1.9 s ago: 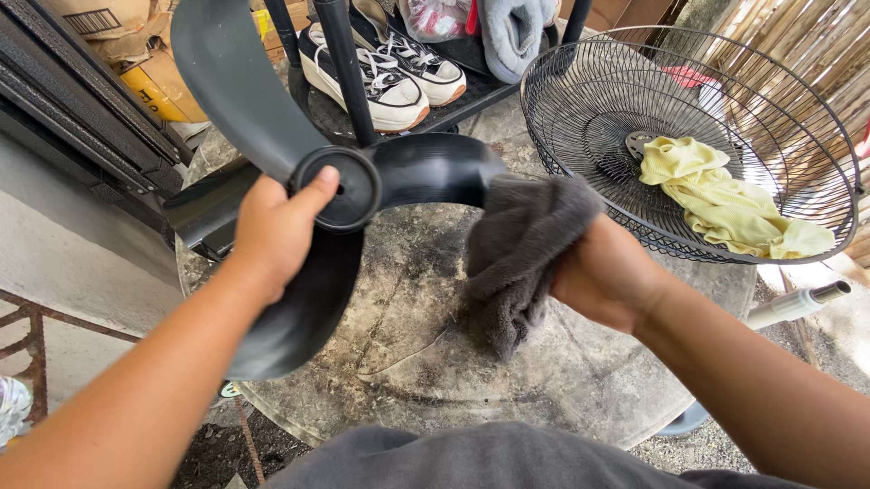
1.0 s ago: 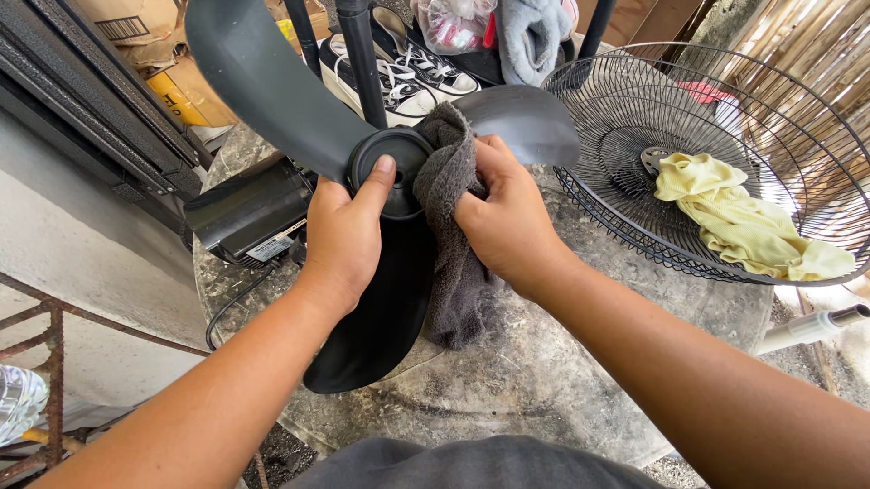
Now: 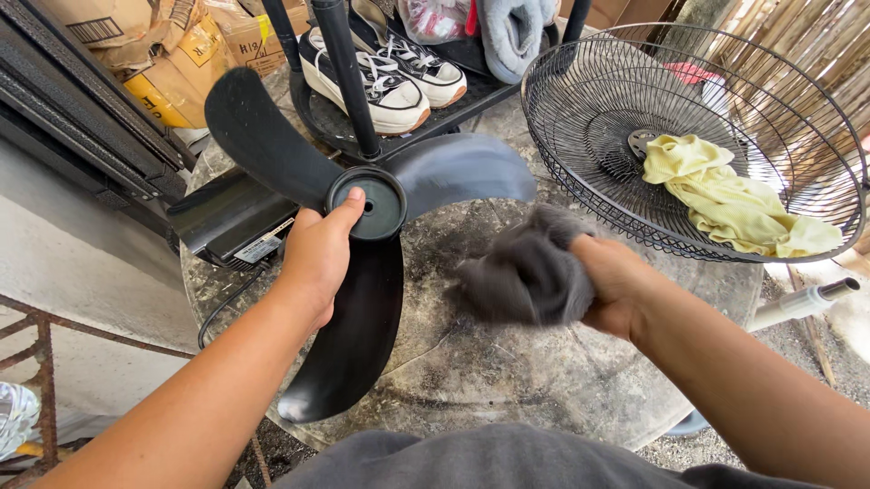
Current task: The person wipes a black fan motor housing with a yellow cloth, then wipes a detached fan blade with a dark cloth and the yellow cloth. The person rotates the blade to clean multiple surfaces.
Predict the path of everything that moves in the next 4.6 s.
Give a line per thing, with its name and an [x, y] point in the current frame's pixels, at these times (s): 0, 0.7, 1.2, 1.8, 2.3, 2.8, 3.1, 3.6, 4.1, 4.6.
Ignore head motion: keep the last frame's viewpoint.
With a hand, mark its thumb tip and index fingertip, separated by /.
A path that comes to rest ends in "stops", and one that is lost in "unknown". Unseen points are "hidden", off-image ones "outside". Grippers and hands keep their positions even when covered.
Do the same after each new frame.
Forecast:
black three-blade fan propeller: [367, 204] [388, 203] [407, 221] [345, 252] [390, 236] [405, 239] [403, 247] [348, 171] [402, 208] [404, 215]
dark grey towel: [523, 276] [450, 241] [461, 281] [505, 331] [540, 281] [505, 271] [467, 271] [498, 308] [463, 289] [463, 303]
left hand: [357, 191]/[353, 201] [395, 192]/[383, 175] [409, 211]/[410, 197] [342, 238]/[341, 216] [380, 232]/[386, 202] [391, 256]/[420, 243] [384, 260]/[417, 248] [357, 162]/[337, 145] [380, 134]/[376, 165] [395, 166]/[368, 181]
right hand: [555, 232]/[536, 236] [457, 216]/[454, 218] [477, 250]/[470, 204] [543, 306]/[541, 299] [558, 215]/[532, 240] [502, 209]/[521, 200] [468, 260]/[456, 243] [540, 212]/[518, 234] [434, 196]/[399, 166] [429, 249]/[399, 239]

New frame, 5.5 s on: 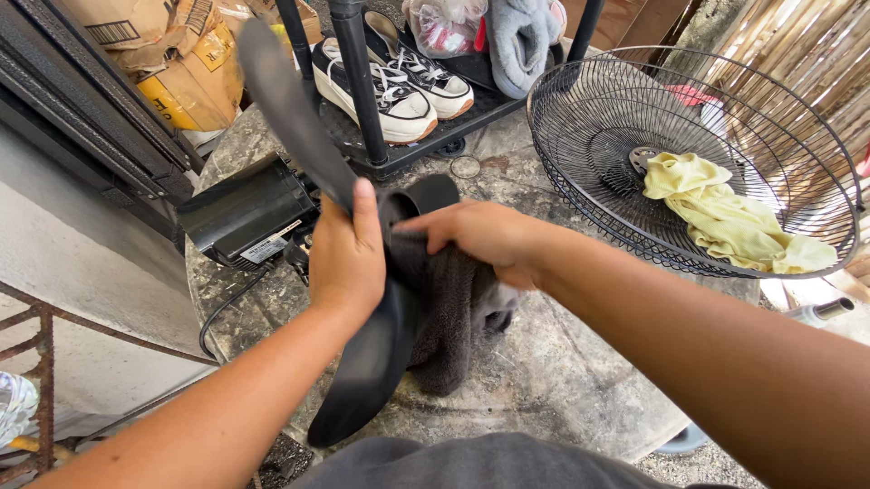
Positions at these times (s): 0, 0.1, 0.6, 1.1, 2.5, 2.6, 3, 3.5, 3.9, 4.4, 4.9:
black three-blade fan propeller: [396, 228] [391, 197] [377, 200] [417, 191] [422, 194] [425, 191] [416, 193] [404, 185] [451, 203] [445, 244] [366, 183]
dark grey towel: [451, 306] [455, 292] [519, 319] stops
yellow cloth: [730, 216] [730, 216] [682, 188] [658, 194] [492, 230] [494, 235] [493, 243] [513, 213] [517, 264] [556, 292] [548, 171]
left hand: [366, 179]/[357, 181] [348, 158]/[342, 160] [323, 158]/[346, 178] [365, 143]/[394, 169] [398, 148]/[423, 161] [397, 149]/[421, 158] [399, 147]/[412, 153] [380, 140]/[401, 140] [438, 152]/[453, 153] [438, 193]/[445, 211] [333, 143]/[378, 156]
right hand: [430, 244]/[389, 231] [453, 222]/[405, 201] [669, 189]/[680, 169] [654, 141]/[657, 166] [470, 173]/[454, 144] [466, 175]/[448, 136] [487, 182]/[460, 166] [554, 136]/[548, 107] [485, 126]/[494, 143] [603, 182]/[601, 219] [595, 77]/[607, 101]

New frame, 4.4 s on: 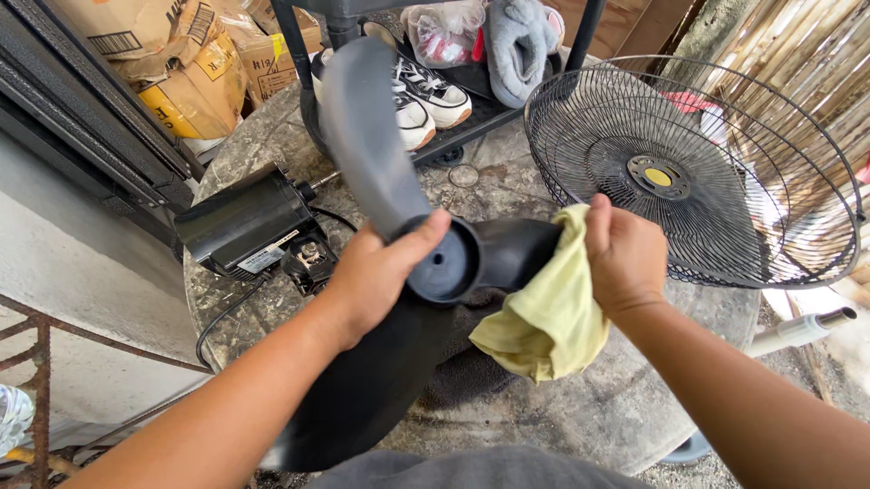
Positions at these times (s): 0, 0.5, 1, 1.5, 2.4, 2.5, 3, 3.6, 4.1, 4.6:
black three-blade fan propeller: [439, 258] [360, 197] [346, 151] [360, 168] [359, 189] [367, 193] [404, 196] [396, 149] [398, 189] [396, 184]
yellow cloth: [551, 306] [542, 185] [444, 347] [455, 285] [577, 187] [508, 126] [499, 183] [424, 296] [450, 310] [477, 296]
left hand: [432, 208]/[439, 225] [327, 157]/[372, 170] [304, 118]/[361, 130] [319, 140]/[368, 154] [321, 147]/[351, 167] [336, 149]/[364, 159] [374, 144]/[377, 152] [359, 136]/[372, 143] [371, 166]/[375, 169] [357, 135]/[349, 139]
right hand: [597, 195]/[596, 231] [587, 93]/[600, 116] [442, 285]/[430, 245] [459, 234]/[438, 201] [583, 171]/[574, 127] [535, 175]/[522, 131] [514, 182]/[495, 155] [421, 201]/[394, 166] [425, 253]/[389, 223] [494, 247]/[449, 206]

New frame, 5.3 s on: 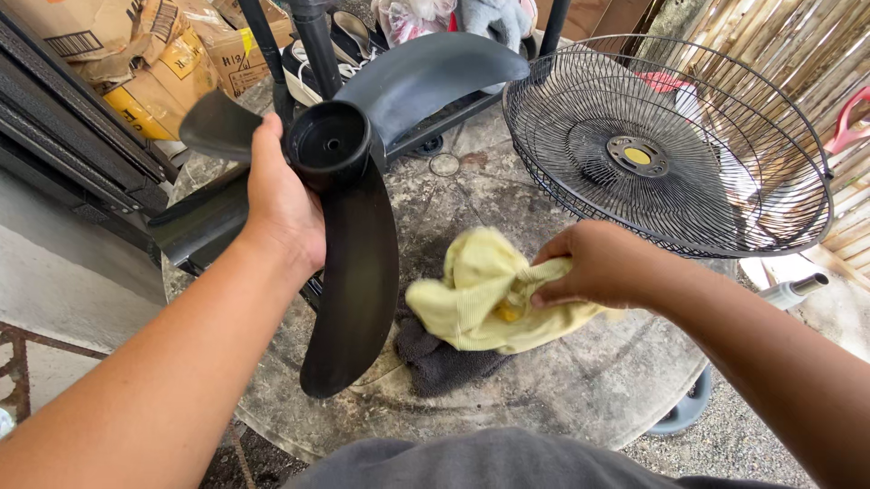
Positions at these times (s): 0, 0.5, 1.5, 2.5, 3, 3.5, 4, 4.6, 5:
black three-blade fan propeller: [332, 145] [356, 157] [344, 160] [364, 153] [379, 207] [325, 192] [324, 188] [368, 194] [370, 179]
yellow cloth: [492, 292] [474, 255] [487, 291] [395, 270] [422, 307] [445, 252] [488, 275] [447, 279] [450, 302]
left hand: [272, 117]/[346, 124] [290, 120]/[321, 116] [274, 126]/[324, 123] [307, 134]/[330, 130] [351, 159]/[350, 157] [275, 145]/[305, 169] [280, 152]/[319, 164] [332, 133]/[334, 154] [337, 131]/[335, 136]
right hand: [534, 304]/[538, 277] [485, 200]/[489, 201] [515, 286]/[538, 295] [374, 217]/[366, 206] [423, 281]/[407, 266] [471, 202]/[458, 197] [475, 218]/[460, 228] [413, 209]/[385, 179] [408, 252]/[380, 220]

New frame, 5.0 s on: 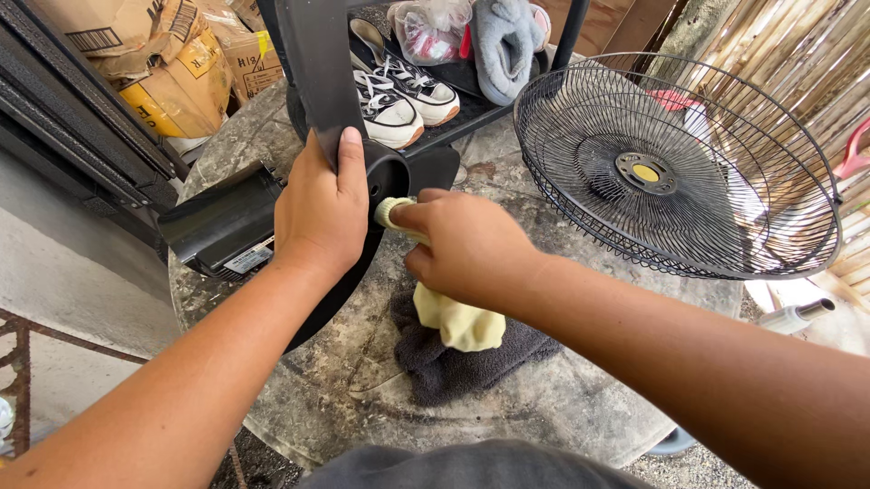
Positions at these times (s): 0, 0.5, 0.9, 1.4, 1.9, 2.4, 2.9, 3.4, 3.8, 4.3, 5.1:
black three-blade fan propeller: [381, 183] [359, 156] [379, 167] [376, 170] [346, 183] [375, 180] [370, 175] [357, 170] [376, 171] [389, 210] [361, 157]
yellow cloth: [455, 310] [438, 285] [462, 288] [444, 316] [474, 260] [450, 272] [466, 269] [432, 279] [447, 323] [486, 304] [471, 280]
left hand: [350, 134]/[347, 139] [291, 112]/[328, 111] [322, 128]/[338, 128] [315, 133]/[354, 138] [332, 153]/[345, 157] [344, 150]/[355, 156] [341, 148]/[336, 148] [320, 143]/[309, 156] [338, 161]/[375, 191] [398, 196]/[391, 200] [330, 126]/[373, 149]
right hand: [415, 258]/[388, 224] [484, 188]/[453, 168] [409, 203]/[396, 146] [422, 223]/[384, 200] [504, 167]/[485, 157] [421, 242]/[426, 226] [459, 182]/[438, 205] [419, 211]/[411, 233] [491, 235]/[478, 244] [536, 201]/[520, 200] [503, 166]/[472, 185]

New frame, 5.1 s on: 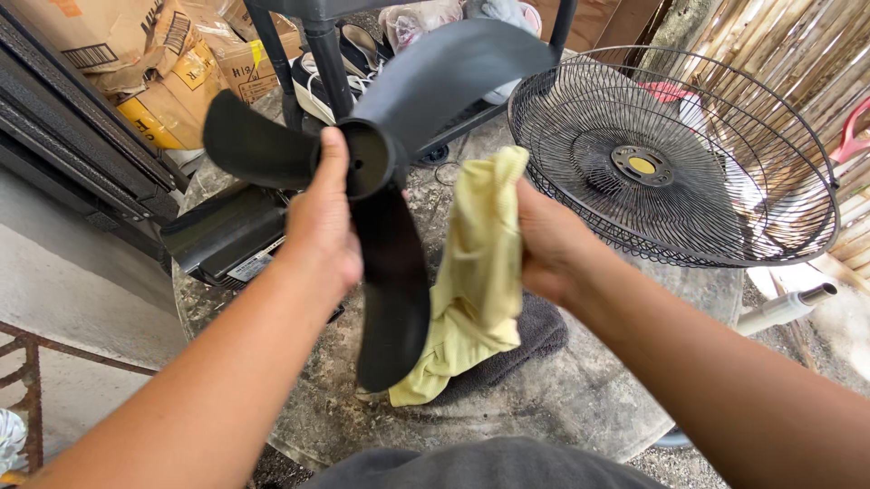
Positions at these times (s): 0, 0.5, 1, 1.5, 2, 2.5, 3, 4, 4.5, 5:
black three-blade fan propeller: [362, 160] [405, 203] [398, 224] [402, 208] [394, 209] [393, 212] [399, 218] [410, 214] [385, 204] [374, 154]
yellow cloth: [473, 278] [463, 230] [500, 242] [460, 259] [449, 297] [431, 302] [439, 303] [471, 246] [489, 265] [451, 273]
left hand: [330, 130]/[374, 152] [410, 185]/[416, 199] [398, 205]/[403, 215] [406, 194]/[405, 188] [400, 195]/[399, 184] [412, 211]/[394, 192] [418, 212]/[405, 195] [414, 200]/[424, 225] [395, 195]/[382, 187] [395, 188]/[350, 105]
right hand: [502, 165]/[472, 185] [473, 173]/[449, 178] [567, 142]/[534, 152] [446, 157]/[399, 186] [446, 204]/[411, 220] [439, 186]/[403, 199] [445, 189]/[413, 204] [472, 186]/[459, 193] [579, 151]/[543, 159] [469, 164]/[453, 184]

